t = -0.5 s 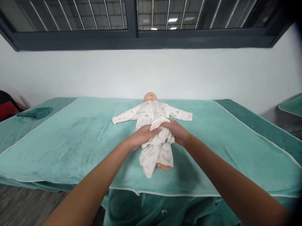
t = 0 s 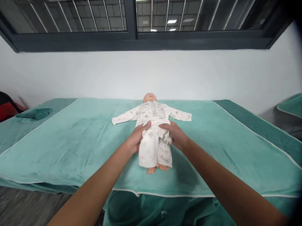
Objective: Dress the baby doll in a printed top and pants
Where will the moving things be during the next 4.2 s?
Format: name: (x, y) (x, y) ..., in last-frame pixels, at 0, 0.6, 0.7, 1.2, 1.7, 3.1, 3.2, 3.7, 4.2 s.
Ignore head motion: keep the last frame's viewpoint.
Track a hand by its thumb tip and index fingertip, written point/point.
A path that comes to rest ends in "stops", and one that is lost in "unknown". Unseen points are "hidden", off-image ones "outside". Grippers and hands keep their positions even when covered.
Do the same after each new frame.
white printed baby pants: (155, 143) (154, 150) (154, 153) (162, 171) (155, 175) (150, 159) (150, 160) (150, 157) (148, 147)
left hand: (153, 122)/(157, 124) (151, 130)/(154, 129) (150, 134)/(152, 132) (148, 170)/(145, 163) (141, 170)/(140, 165) (139, 148)/(138, 151) (139, 154)/(139, 152) (140, 150)/(139, 146) (137, 131)/(136, 129)
right hand: (159, 126)/(156, 122) (152, 132)/(152, 133) (151, 135)/(152, 135) (151, 156)/(159, 151) (150, 159)/(158, 153) (154, 149)/(150, 144) (155, 148)/(152, 144) (150, 143)/(151, 142) (153, 132)/(152, 133)

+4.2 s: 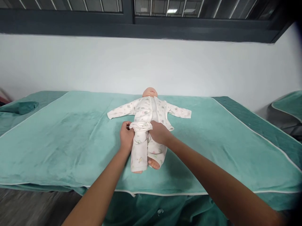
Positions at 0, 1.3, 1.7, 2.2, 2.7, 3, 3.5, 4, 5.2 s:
white printed baby pants: (145, 146) (150, 147) (150, 147) (150, 147) (150, 147) (150, 147) (150, 147) (151, 148) (153, 145)
left hand: (134, 128)/(132, 126) (148, 125)/(144, 120) (147, 122)/(147, 119) (114, 123)/(112, 120) (134, 115)/(138, 106) (134, 111)/(136, 103) (137, 117)/(138, 117) (139, 135)/(137, 136) (139, 130)/(137, 130)
right hand: (150, 129)/(149, 130) (161, 122)/(161, 121) (157, 118)/(159, 120) (187, 122)/(189, 123) (167, 109)/(164, 104) (167, 105)/(164, 103) (162, 120)/(167, 124) (166, 141)/(167, 138) (166, 123)/(167, 124)

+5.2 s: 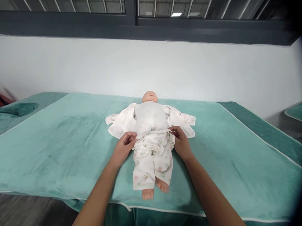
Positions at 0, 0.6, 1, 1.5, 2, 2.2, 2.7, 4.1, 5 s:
white printed baby pants: (153, 156) (153, 156) (153, 154) (153, 153) (153, 154) (156, 156) (151, 151) (153, 147) (152, 138)
left hand: (138, 139)/(136, 138) (137, 144)/(136, 143) (137, 148)/(136, 140) (136, 148)/(138, 139) (138, 149)/(138, 142) (139, 148)/(138, 144) (134, 128)/(133, 128) (137, 122)/(137, 120) (141, 109)/(140, 109)
right hand: (168, 132)/(169, 132) (169, 137)/(165, 138) (169, 143)/(165, 136) (168, 141)/(168, 142) (164, 140)/(161, 135) (165, 140)/(161, 137) (163, 131)/(161, 132) (168, 120)/(167, 123) (162, 109)/(163, 113)

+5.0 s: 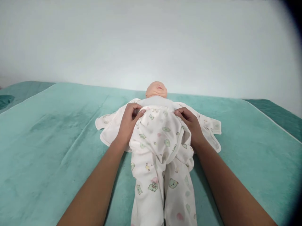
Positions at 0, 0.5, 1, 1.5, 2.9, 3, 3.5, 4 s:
white printed baby pants: (161, 160) (159, 162) (160, 169) (156, 165) (151, 165) (151, 165) (154, 164) (156, 162)
left hand: (144, 111)/(143, 111) (141, 103)/(138, 107) (160, 124)/(155, 114) (141, 107)/(138, 115) (142, 113)/(149, 116) (142, 112)/(151, 117) (139, 113)/(141, 115) (141, 116)/(143, 121)
right hand: (176, 112)/(177, 117) (170, 111)/(176, 117) (169, 115)/(170, 120) (159, 113)/(164, 118) (173, 134)/(176, 134) (173, 132)/(179, 133) (172, 132)/(171, 126) (176, 128)/(172, 128)

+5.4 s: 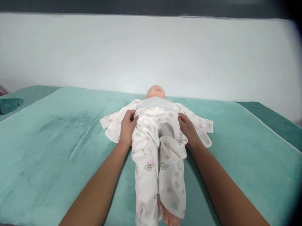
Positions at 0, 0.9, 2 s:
white printed baby pants: (158, 157) (157, 153) (158, 150)
left hand: (140, 116)/(139, 114) (142, 107)/(143, 106) (141, 103)/(138, 106)
right hand: (175, 117)/(173, 118) (172, 111)/(171, 112) (164, 102)/(166, 105)

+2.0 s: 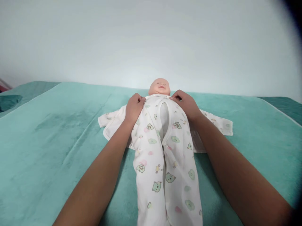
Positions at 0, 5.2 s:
white printed baby pants: (164, 154) (166, 160)
right hand: (171, 98)/(174, 102) (185, 115)/(179, 117)

